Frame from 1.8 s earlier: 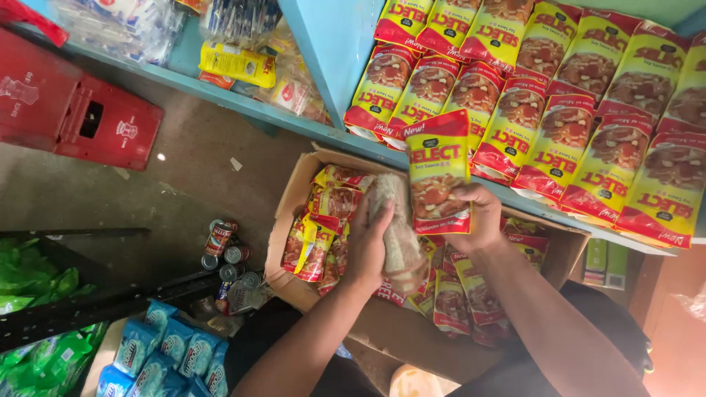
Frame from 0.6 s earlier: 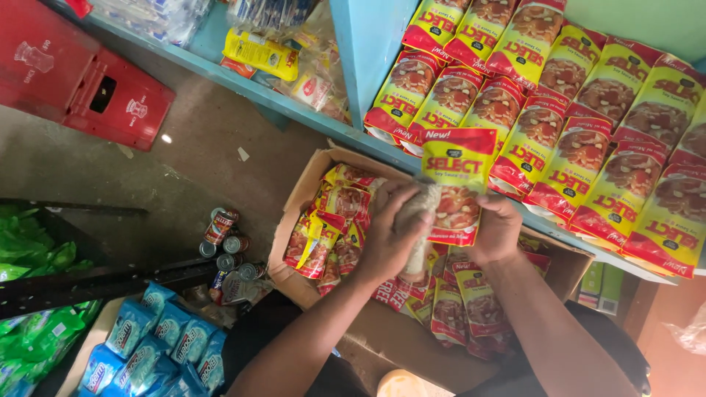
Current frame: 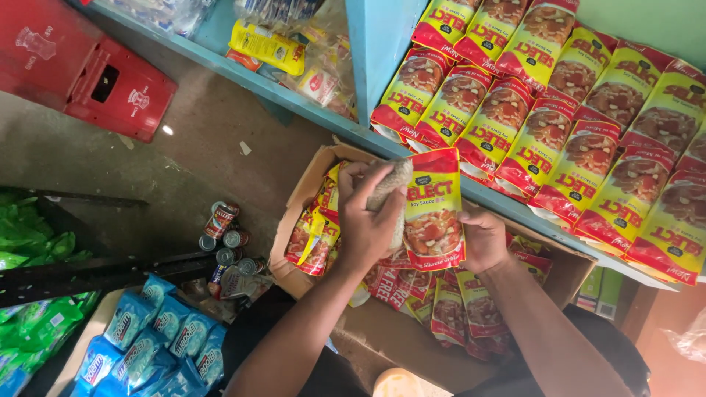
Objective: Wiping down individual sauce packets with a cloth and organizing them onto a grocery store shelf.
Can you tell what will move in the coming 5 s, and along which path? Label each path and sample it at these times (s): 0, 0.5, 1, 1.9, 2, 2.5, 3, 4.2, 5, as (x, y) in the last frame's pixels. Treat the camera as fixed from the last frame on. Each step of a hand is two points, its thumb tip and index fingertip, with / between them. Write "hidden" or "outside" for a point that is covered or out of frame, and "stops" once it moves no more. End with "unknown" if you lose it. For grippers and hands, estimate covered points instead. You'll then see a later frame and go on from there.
grey-beige striped cloth: (390, 196) (446, 223) (384, 177) (413, 199) (395, 184) (449, 240) (388, 181) (441, 241) (436, 228)
red and yellow Select sauce packet: (431, 210) (471, 183) (430, 210) (439, 231) (431, 229) (425, 209) (428, 221) (427, 212) (446, 201)
left hand: (400, 187)/(394, 161) (452, 243)/(457, 223) (393, 184)/(393, 164) (413, 212)/(426, 193) (399, 196)/(405, 177) (446, 253)/(462, 243) (397, 188)/(399, 170) (440, 257)/(452, 249) (434, 248)/(451, 231)
right hand: (464, 219)/(435, 193) (510, 188)/(479, 160) (469, 207)/(441, 198) (469, 184)/(432, 196) (462, 182)/(418, 195) (473, 176)/(429, 183) (461, 180)/(420, 187) (453, 190)/(429, 197) (484, 177)/(453, 172)

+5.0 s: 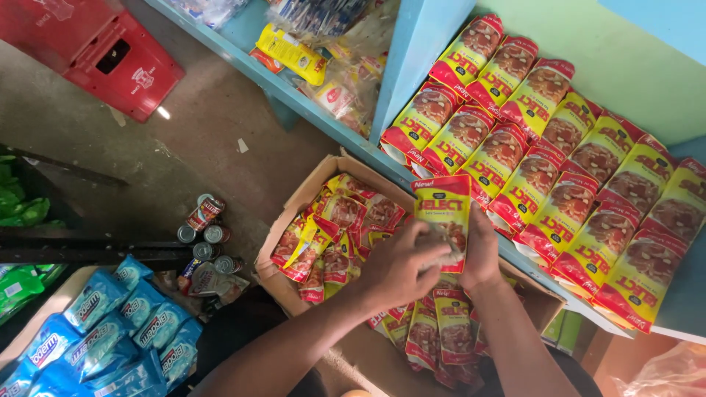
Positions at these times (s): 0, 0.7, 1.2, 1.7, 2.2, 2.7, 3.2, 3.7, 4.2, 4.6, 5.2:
grey-beige striped cloth: (438, 244) (373, 201) (393, 219) (378, 216) (381, 215) (374, 202) (386, 222) (388, 222) (375, 203) (428, 225) (413, 204)
red and yellow Select sauce packet: (442, 223) (444, 233) (440, 237) (412, 225) (412, 229) (445, 232) (458, 255) (457, 247) (439, 220) (439, 215) (430, 225)
left hand: (433, 263)/(452, 249) (360, 167)/(359, 146) (419, 221)/(398, 171) (399, 196)/(380, 172) (403, 196)/(385, 171) (378, 158)/(371, 157) (412, 193)/(394, 170) (416, 199)/(399, 175) (391, 174)/(374, 160) (427, 237)/(435, 210) (414, 213)/(418, 190)
right hand: (482, 205)/(452, 198) (468, 239)/(454, 213) (459, 240)/(445, 218) (425, 227)/(410, 208) (417, 225)/(408, 214) (478, 210)/(417, 210) (489, 241)/(421, 205) (478, 231)/(417, 215) (481, 201)/(428, 197) (494, 203)/(437, 196) (480, 216)/(434, 211)

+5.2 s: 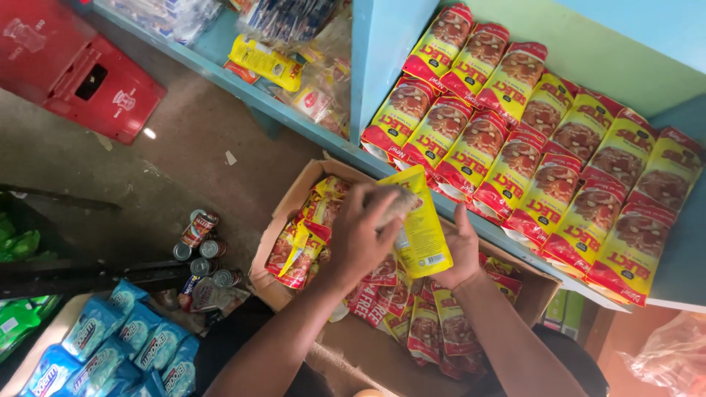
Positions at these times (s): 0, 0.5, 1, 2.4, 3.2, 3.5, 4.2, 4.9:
grey-beige striped cloth: (394, 205) (380, 199) (356, 246) stops
red and yellow Select sauce packet: (418, 223) (409, 234) (449, 204) (417, 198) (439, 218) (444, 226) (486, 219) (553, 101)
left hand: (398, 213)/(399, 190) (387, 205)/(391, 186) (418, 219)/(401, 187) (379, 197)/(383, 195) (401, 239)/(400, 235) (409, 254)/(397, 245) (451, 243)/(454, 254) (553, 145)/(555, 150)
right hand: (466, 209)/(420, 208) (452, 211)/(404, 220) (508, 195)/(440, 179) (451, 204)/(448, 188) (455, 211)/(473, 202) (458, 201)/(466, 197) (519, 183)/(507, 178) (591, 71)/(602, 55)

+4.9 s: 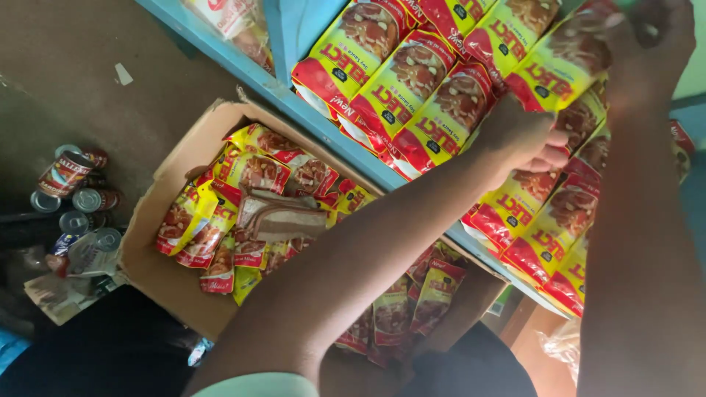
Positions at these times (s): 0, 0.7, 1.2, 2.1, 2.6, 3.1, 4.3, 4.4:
grey-beige striped cloth: (282, 217) (282, 217) (282, 217) (282, 217) (261, 212) (349, 190) (292, 202) (286, 199)
red and yellow Select sauce packet: (565, 61) (555, 66) (551, 57) (536, 78) stops
left hand: (549, 124)/(547, 131) (550, 180)/(549, 121) (554, 164)/(536, 124) (350, 289)/(350, 295) (304, 235)/(315, 217) (338, 209)/(338, 180) (293, 184)/(305, 163) (286, 179)/(300, 161)
right hand: (619, 26)/(643, 2) (555, 75)/(573, 39) (542, 70)/(571, 21) (364, 313)/(342, 244) (365, 257)/(367, 212) (361, 210)/(380, 200) (354, 328)/(328, 333) (349, 338)/(335, 338)

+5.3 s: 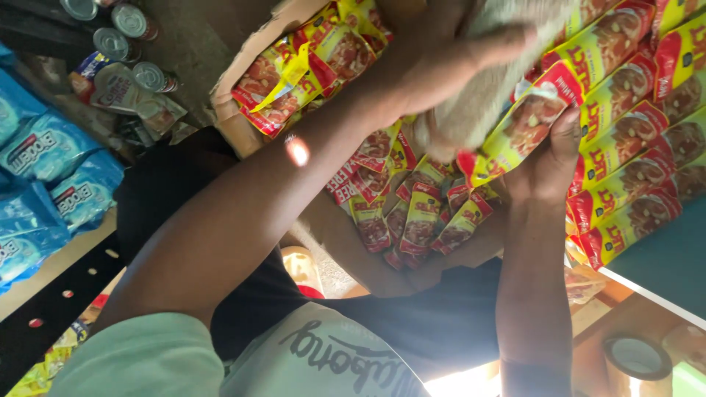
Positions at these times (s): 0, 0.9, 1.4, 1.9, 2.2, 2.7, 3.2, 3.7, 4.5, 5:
grey-beige striped cloth: (491, 72) (497, 97) (483, 118) (542, 96) (501, 97) (541, 50) (653, 95) outside hidden outside
red and yellow Select sauce packet: (523, 124) (512, 119) (536, 103) (534, 114) (541, 107) (554, 120) outside (605, 206) (523, 172) (529, 164)
left hand: (521, 46)/(519, 9) (482, 105)/(499, 62) (472, 131)/(479, 76) (478, 111)/(493, 72) (478, 99)/(480, 63) (471, 8)/outside (508, 9)/(501, 24) (525, 34)/(507, 24) (529, 144)/(556, 86) (492, 98)/(520, 45)
right hand: (576, 114)/(541, 113) (487, 141)/(494, 94) (507, 132)/(528, 87) (539, 117)/(535, 96) (579, 117)/(552, 84) (599, 117)/(593, 79) outside (619, 161)/(595, 110) (557, 128)/(510, 94) (569, 122)/(507, 94)

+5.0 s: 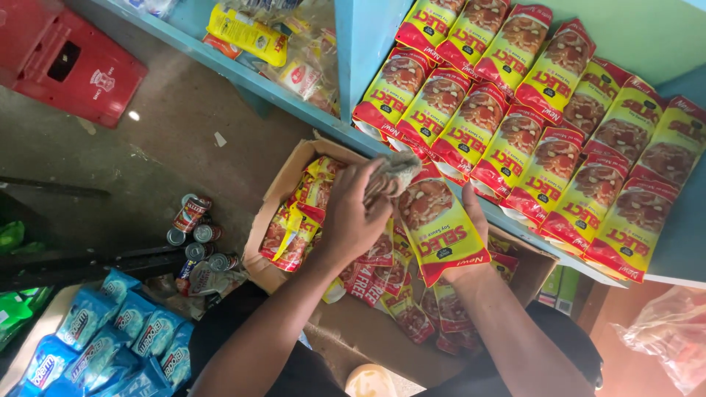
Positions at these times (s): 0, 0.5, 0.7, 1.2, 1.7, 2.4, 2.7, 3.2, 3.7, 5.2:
grey-beige striped cloth: (392, 176) (416, 211) (387, 222) (397, 210) (389, 208) (396, 195) (361, 186) (422, 216) (414, 210) (444, 248)
red and yellow Select sauce packet: (439, 224) (442, 233) (442, 248) (431, 250) (431, 251) (422, 245) (432, 227) (432, 235) (433, 238) (430, 218)
left hand: (388, 196)/(384, 162) (417, 216)/(409, 182) (373, 178)/(367, 160) (416, 224)/(397, 191) (360, 174)/(364, 180) (415, 220)/(409, 193) (343, 171)/(345, 161) (401, 215)/(418, 194) (386, 203)/(389, 198) (432, 267)/(463, 247)
right hand: (473, 178)/(420, 180) (473, 190)/(434, 187) (474, 196)/(436, 195) (456, 206)/(424, 210) (432, 213)/(411, 205) (437, 211)/(410, 213) (454, 188)/(418, 181) (461, 195)/(421, 191) (473, 189)/(418, 189) (469, 186)/(428, 175)

